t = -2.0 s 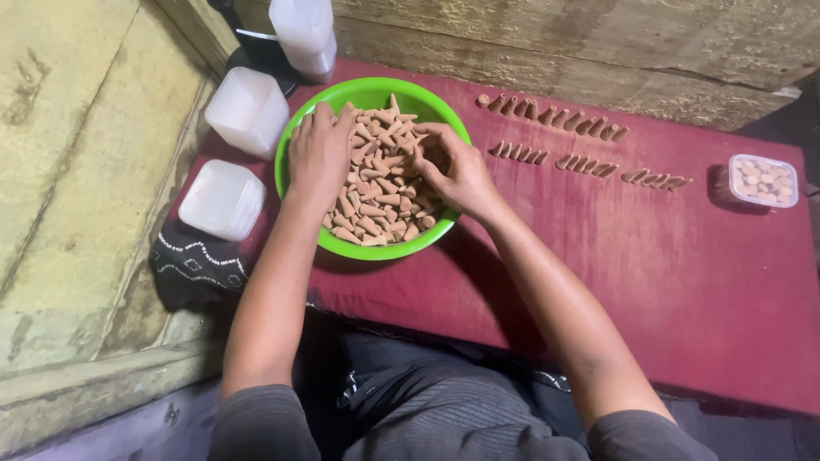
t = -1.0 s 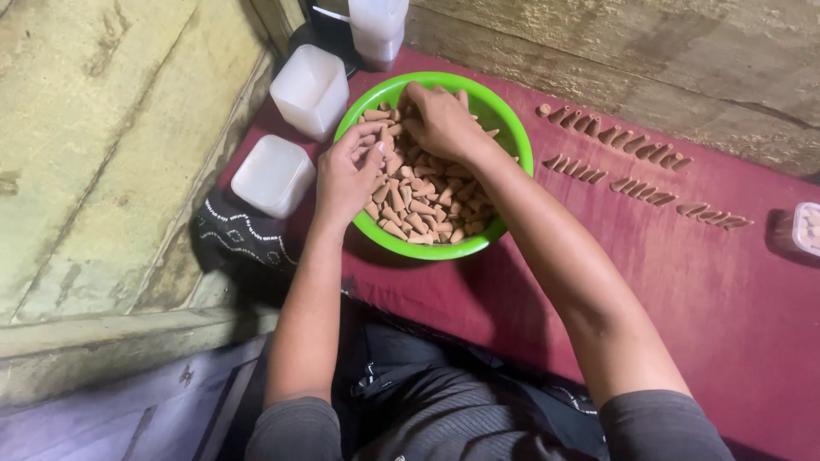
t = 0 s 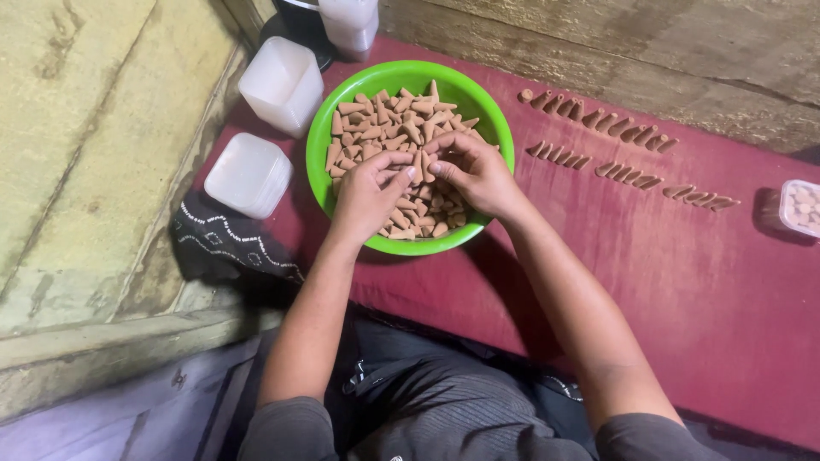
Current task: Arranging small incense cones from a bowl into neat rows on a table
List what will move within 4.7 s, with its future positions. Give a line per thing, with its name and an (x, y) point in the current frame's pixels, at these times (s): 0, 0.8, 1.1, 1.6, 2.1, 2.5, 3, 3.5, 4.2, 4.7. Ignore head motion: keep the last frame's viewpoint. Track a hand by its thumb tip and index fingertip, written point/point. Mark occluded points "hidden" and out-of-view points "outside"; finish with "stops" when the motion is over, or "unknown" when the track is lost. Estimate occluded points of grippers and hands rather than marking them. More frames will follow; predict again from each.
small brown incense cone: (416, 168) (415, 193) (378, 166) (469, 257) (524, 188) (535, 153) stops
small brown incense cone: (427, 166) (450, 171) (424, 174) (498, 217) (571, 194) (555, 157) (549, 159) (542, 160) stops
left hand: (411, 173)/(415, 160) (407, 198)/(409, 181) (371, 169)/(372, 158) (463, 261)/(466, 239) (526, 193)/(530, 186) (534, 158)/(538, 150) (531, 160)/(535, 150) (529, 167)/(529, 158) (407, 263)/(402, 246) (342, 211)/(348, 211)
right hand: (435, 162)/(428, 143) (452, 178)/(447, 157) (428, 182)/(423, 164) (498, 221)/(499, 210) (566, 201)/(571, 196) (557, 163)/(558, 156) (550, 165)/(550, 155) (560, 165)/(565, 158) (490, 181)/(485, 180) (441, 151)/(440, 136)

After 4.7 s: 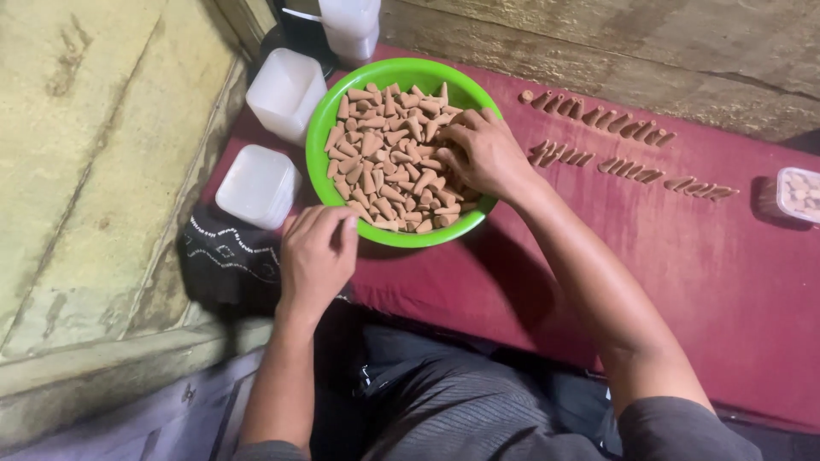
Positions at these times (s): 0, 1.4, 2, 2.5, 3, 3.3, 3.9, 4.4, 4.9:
small brown incense cone: hidden hidden (446, 116) (450, 117) (440, 107) (424, 117) (494, 226) (553, 197) (564, 167)
small brown incense cone: hidden (467, 121) (458, 116) (458, 118) (466, 114) (477, 152) (546, 208) (590, 196) (574, 170)
left hand: (353, 219)/(359, 218) (397, 95)/(388, 95) (441, 121)/(450, 100) (446, 122)/(456, 101) (438, 119)/(438, 100) (426, 123)/(419, 105) (494, 234)/(501, 223) (555, 201)/(555, 194) (567, 174)/(564, 164)
right hand: (445, 155)/(444, 140) (464, 123)/(471, 118) (463, 121)/(464, 104) (463, 122)/(465, 108) (462, 123)/(465, 104) (472, 158)/(475, 142) (543, 214)/(545, 205) (588, 200)/(591, 190) (574, 177)/(581, 171)

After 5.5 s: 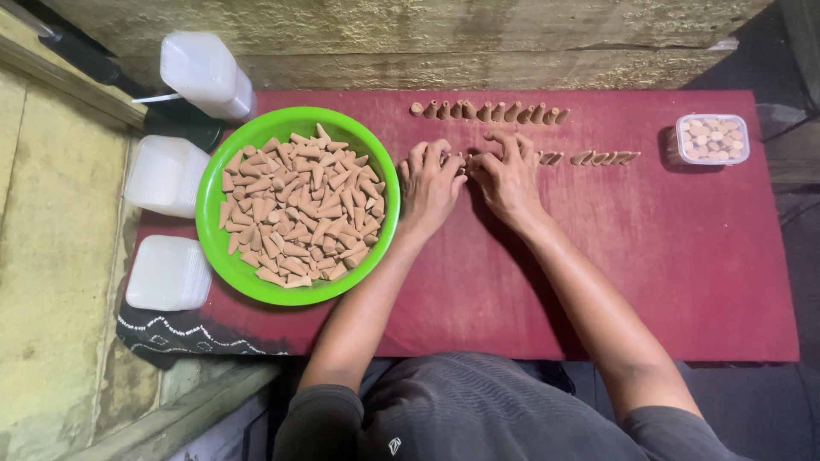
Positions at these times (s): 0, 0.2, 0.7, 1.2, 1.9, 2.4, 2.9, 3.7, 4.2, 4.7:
small brown incense cone: (473, 168) (472, 169) (473, 171) (471, 176) (460, 178) stops
left hand: (462, 179)/(460, 168) (463, 181)/(463, 167) (459, 179)/(462, 170) (458, 180)/(460, 169) (419, 273)/(422, 274) (254, 286)/(253, 251) (249, 288)/(238, 255) (250, 289)/(245, 254) (258, 283)/(257, 256) (279, 239)/(277, 236)
right hand: (473, 171)/(476, 166) (477, 173)/(477, 167) (477, 172)/(483, 169) (473, 178)/(479, 167) (451, 213)/(439, 204) (282, 208)/(282, 168) (297, 288)/(257, 247) (255, 233)/(236, 202) (306, 231)/(313, 222) (316, 232)/(314, 222)

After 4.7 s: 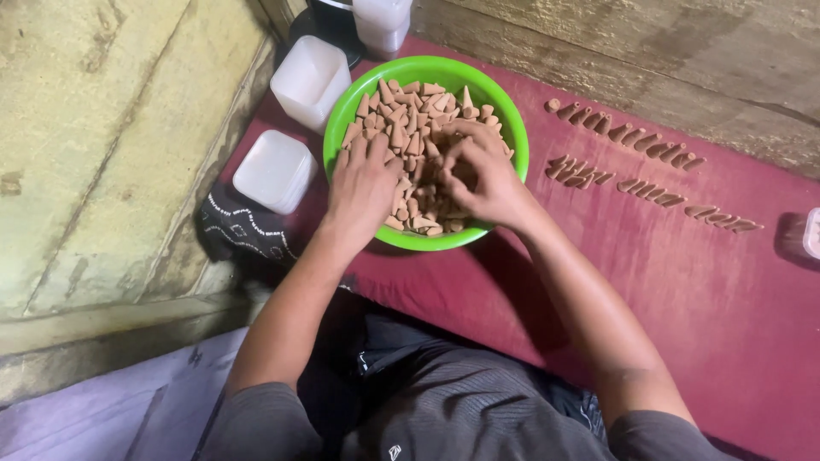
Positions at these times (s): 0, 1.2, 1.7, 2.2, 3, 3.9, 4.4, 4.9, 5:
small brown incense cone: (445, 170) (453, 147) (473, 137) (476, 136) (477, 134) (463, 142) (460, 139) (505, 196) (525, 220)
small brown incense cone: hidden (443, 149) (402, 126) hidden hidden hidden hidden hidden hidden
small brown incense cone: hidden hidden hidden hidden hidden (441, 150) (452, 145) (445, 189) (455, 222)
left hand: (395, 174)/(393, 171) (434, 152)/(440, 142) (400, 133)/(396, 101) (389, 162)/(398, 151) (383, 139)/(399, 111) (435, 139)/(437, 126) (450, 145)/(457, 131) (442, 194)/(448, 178) (459, 225)/(464, 210)
right hand: (443, 178)/(447, 168) (458, 154)/(454, 135) (480, 144)/(482, 123) (482, 144)/(489, 117) (482, 141)/(488, 118) (467, 147)/(468, 126) (464, 146)/(462, 127) (502, 200)/(503, 184) (525, 225)/(523, 212)

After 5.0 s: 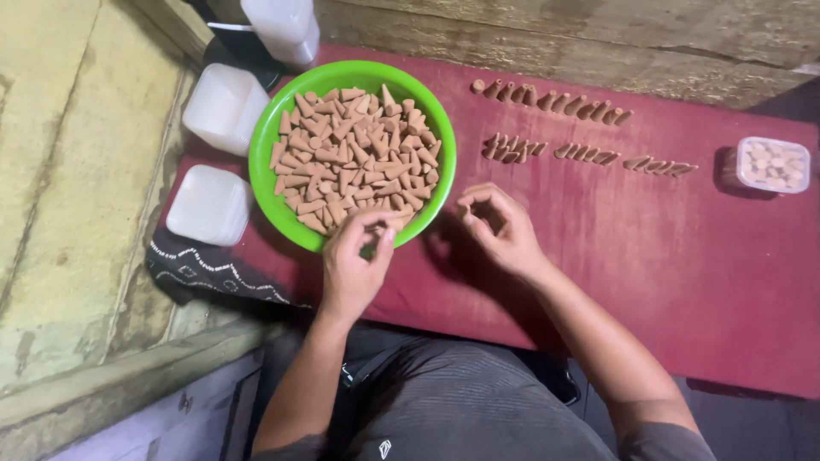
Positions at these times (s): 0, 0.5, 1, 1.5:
small brown incense cone: (464, 210) (558, 211) (552, 161) (543, 159)
small brown incense cone: (389, 227) (507, 203) (540, 155) (536, 155)
left hand: (394, 228)/(395, 213) (506, 214)/(507, 205) (534, 162)/(535, 156) (531, 163)/(530, 155)
right hand: (464, 215)/(461, 202) (556, 214)/(560, 201) (549, 169)/(553, 156) (540, 169)/(544, 157)

